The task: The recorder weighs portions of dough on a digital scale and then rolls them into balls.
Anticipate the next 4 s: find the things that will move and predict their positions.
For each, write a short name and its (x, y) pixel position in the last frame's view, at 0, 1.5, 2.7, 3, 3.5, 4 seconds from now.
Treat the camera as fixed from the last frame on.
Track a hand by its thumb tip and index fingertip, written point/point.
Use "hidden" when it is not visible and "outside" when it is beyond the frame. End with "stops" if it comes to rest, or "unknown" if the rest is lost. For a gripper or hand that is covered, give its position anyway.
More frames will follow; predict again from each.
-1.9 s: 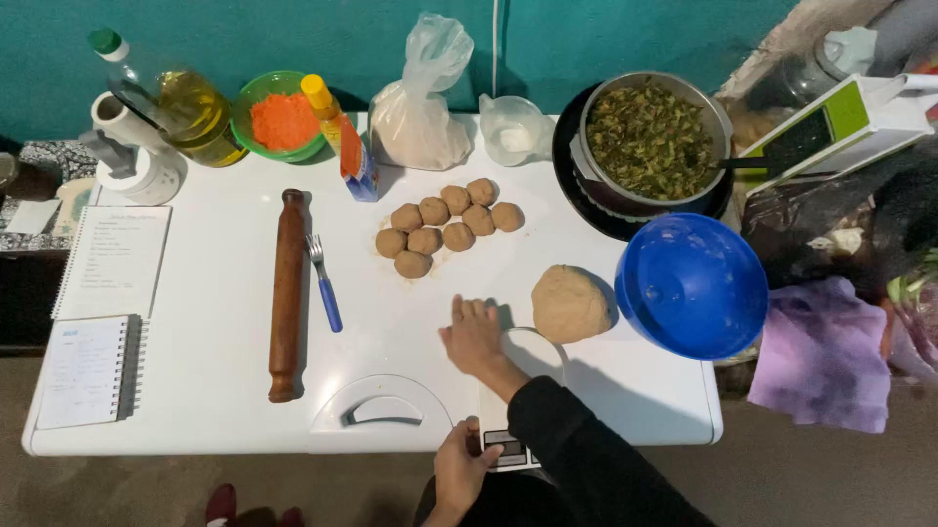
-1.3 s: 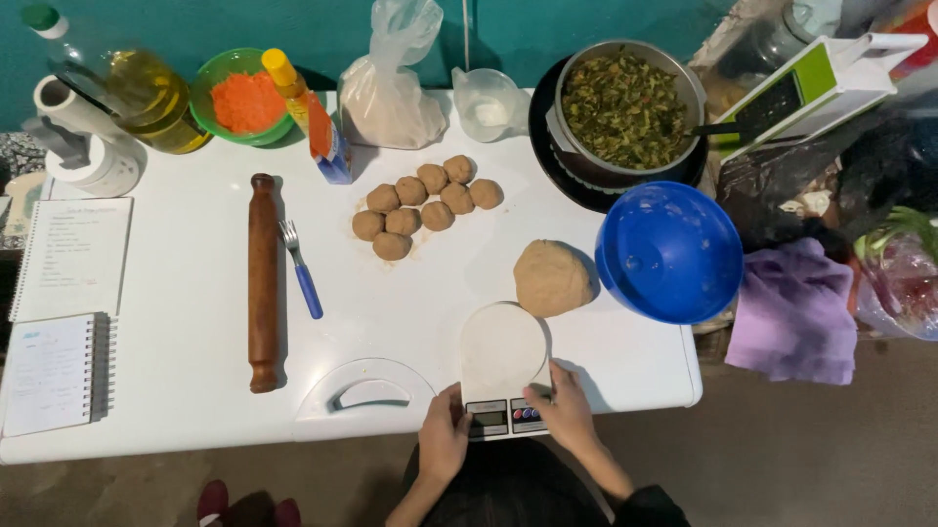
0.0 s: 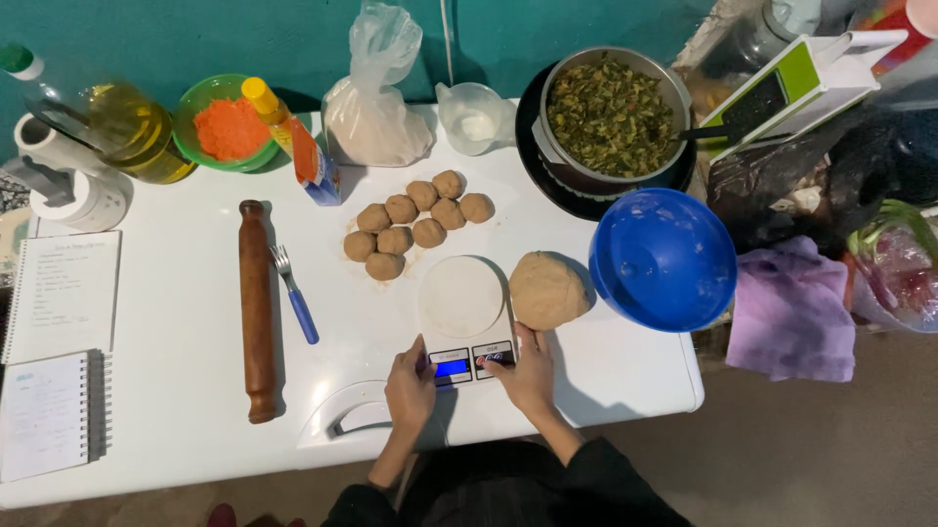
large lump of dough: (548, 290) (558, 339) (562, 336) (562, 336) (551, 335) (559, 343)
left hand: (431, 365)/(419, 334) (571, 361)/(555, 315) (441, 315)/(515, 300) (525, 352)/(504, 304) (549, 353)/(532, 292) (466, 274)/(492, 256)
right hand: (487, 364)/(517, 324) (563, 298)/(578, 324) (483, 301)/(489, 301) (560, 307)/(571, 318) (539, 301)/(555, 316) (572, 279)/(555, 287)

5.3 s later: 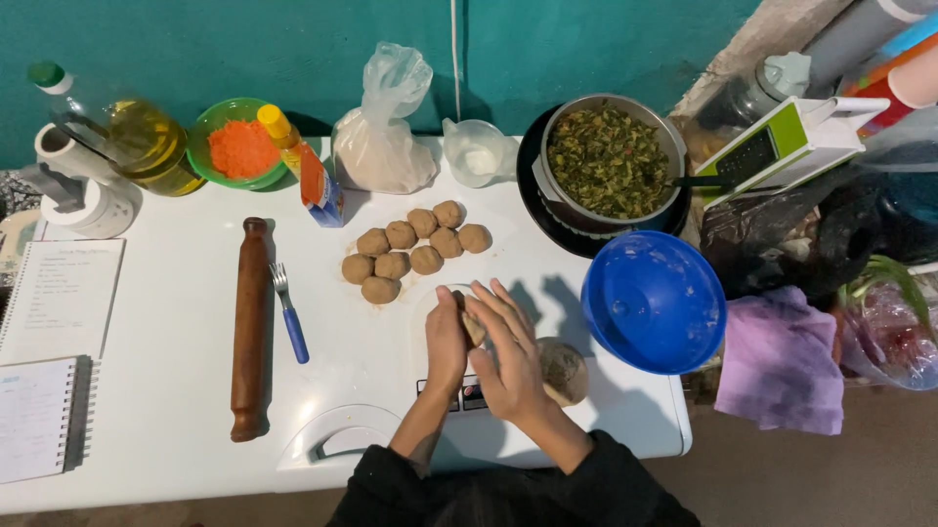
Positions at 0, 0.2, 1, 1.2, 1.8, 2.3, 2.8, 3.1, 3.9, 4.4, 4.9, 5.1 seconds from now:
left hand: (439, 291)/(473, 320) (410, 305)/(476, 294) (439, 301)/(465, 336) (415, 294)/(475, 286) (485, 350)/(479, 324) (482, 329)/(471, 298) (463, 392)/(462, 412) (381, 402)/(397, 434) (374, 396)/(394, 428) (556, 386)/(553, 324) (563, 362)/(561, 328) (557, 377)/(545, 325)
right hand: (473, 348)/(472, 297) (442, 320)/(459, 278) (501, 330)/(479, 321) (449, 344)/(458, 287) (527, 312)/(457, 341) (530, 364)/(520, 359) (574, 376)/(566, 374) (569, 382)/(562, 383) (556, 366)/(562, 350) (555, 361)/(575, 339) (571, 352)/(573, 340) (542, 317)/(548, 304)

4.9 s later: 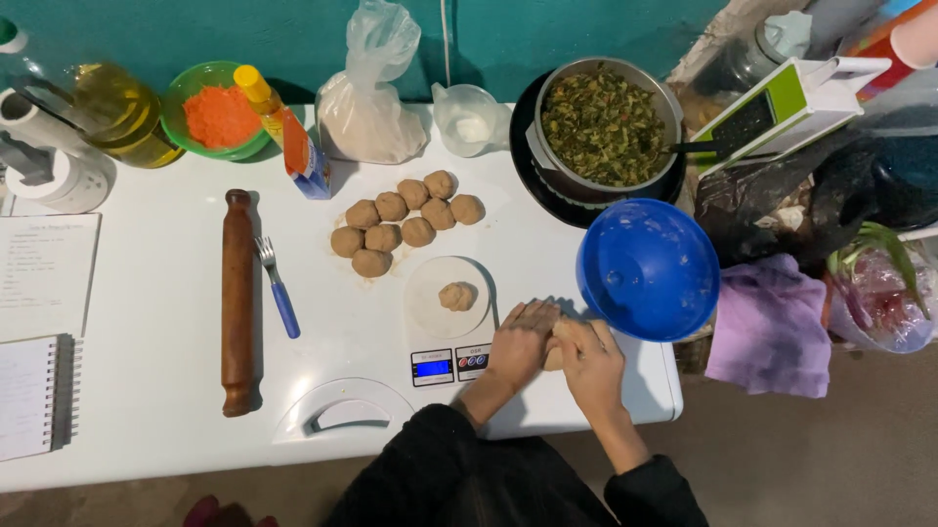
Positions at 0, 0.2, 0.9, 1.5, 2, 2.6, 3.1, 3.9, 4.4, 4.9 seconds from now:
large lump of dough: (558, 341) (547, 342) (534, 337) stops
small dough ball: (457, 296) (457, 296) (434, 290) (442, 287) (442, 287) (442, 287) (420, 295) (487, 255) (489, 248) (491, 241)
left hand: (557, 341)/(555, 307) (551, 356)/(539, 304) (402, 404)/(408, 394) (372, 399)/(378, 404) (344, 393)/(358, 397) (349, 381)/(366, 386) (385, 304)/(401, 267) (415, 272)/(411, 242) (428, 266)/(426, 278) (398, 263)/(451, 231)
right hand: (566, 332)/(568, 320) (537, 298)/(543, 284) (424, 299)/(446, 281) (542, 349)/(546, 346) (539, 338)/(544, 337) (455, 315)/(460, 289) (425, 290)/(431, 276) (482, 232)/(477, 270) (471, 300)/(459, 271) (485, 226)/(482, 238)

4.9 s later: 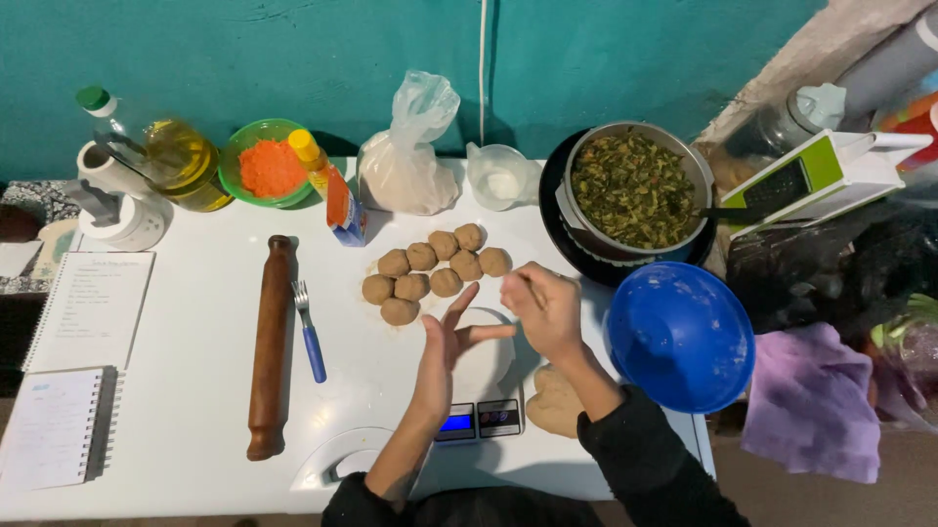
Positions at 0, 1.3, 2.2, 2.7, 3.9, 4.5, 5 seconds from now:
small dough ball: (514, 293) (533, 290) (490, 229) (499, 234) stops
left hand: (424, 317)/(476, 285) (417, 332)/(460, 326) (362, 375)/(385, 369) (361, 364)/(382, 358) (496, 472)/(503, 461) (543, 482)/(546, 469) (551, 448)/(549, 404)
right hand: (509, 280)/(506, 290) (527, 270)/(525, 296) (483, 240)/(489, 217) (517, 271)/(514, 262) (603, 417)/(607, 399) (574, 389)/(596, 379) (562, 406)/(593, 392)

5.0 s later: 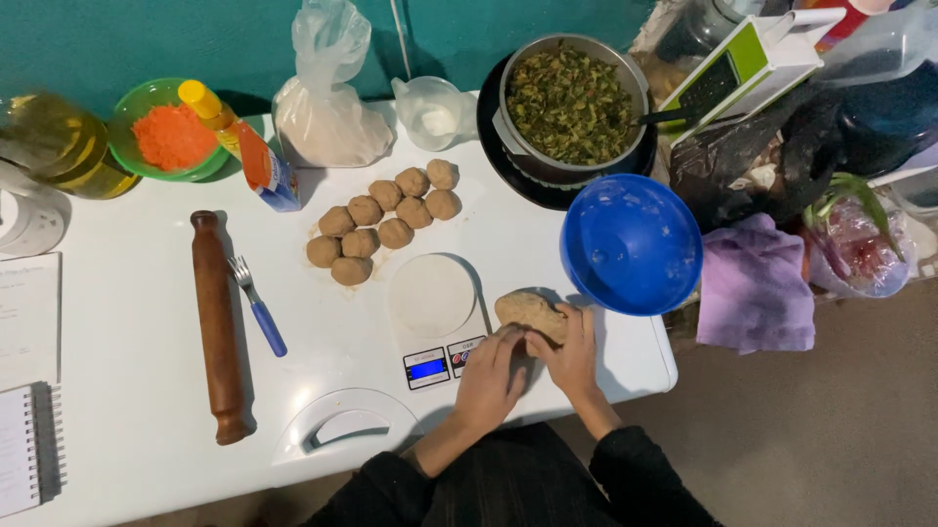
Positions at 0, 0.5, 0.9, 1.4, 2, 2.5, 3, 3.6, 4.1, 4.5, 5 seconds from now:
small dough ball: hidden hidden hidden (599, 299) (465, 320) (439, 318) (455, 309) (439, 298) (420, 279) stops
left hand: (523, 372)/(516, 330) (552, 343)/(548, 299) (544, 333)/(540, 291) (552, 336)/(535, 284) (430, 303)/(471, 299) (384, 309)/(451, 296) (467, 335)/(454, 286) (363, 288)/(432, 264) (317, 344)/(343, 332) (319, 350)/(342, 339) (299, 350)/(327, 338)
right hand: (529, 330)/(557, 311) (547, 320)/(557, 314) (544, 331)/(556, 324) (588, 292)/(601, 289) (521, 315)/(483, 318) (420, 314)/(423, 272) (510, 237)/(437, 278) (422, 306)/(423, 270) (425, 301)/(415, 270) (432, 315)/(397, 262) (489, 250)/(487, 224)

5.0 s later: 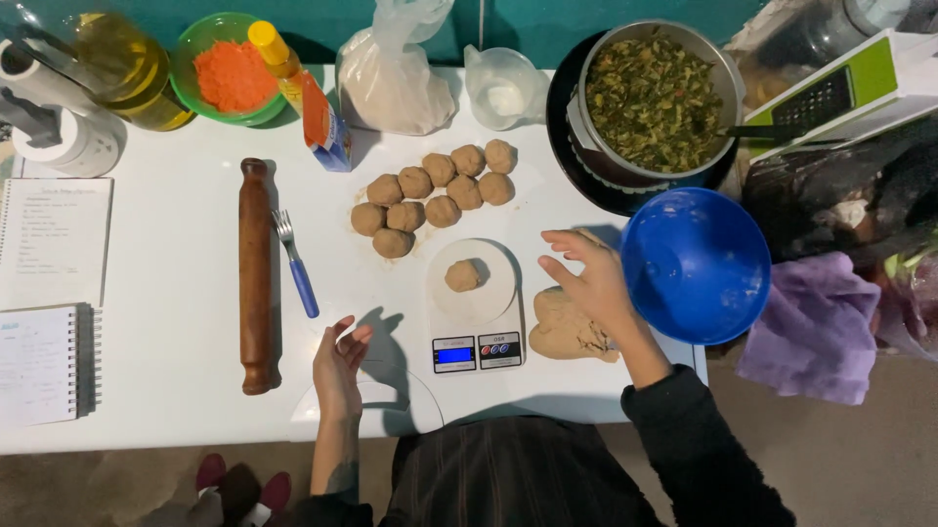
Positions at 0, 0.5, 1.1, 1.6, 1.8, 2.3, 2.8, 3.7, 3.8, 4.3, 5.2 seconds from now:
left hand: (328, 329)/(356, 319) (331, 328)/(356, 319) (552, 362)/(549, 326) (580, 387)/(559, 327) (575, 389)/(560, 346) (483, 380)/(483, 356) (403, 344)/(404, 329) (377, 335)/(381, 325) (378, 334)/(383, 325) (389, 332)/(394, 322) (378, 336)/(384, 325)
right hand: (539, 263)/(541, 234) (555, 258)/(553, 240) (569, 310)/(578, 297) (567, 296)/(565, 292) (493, 272)/(487, 258) (465, 271)/(470, 259) (509, 267)/(513, 258) (537, 269)/(543, 258) (542, 273)/(546, 260) (555, 313)/(551, 291) (472, 269)/(475, 254)

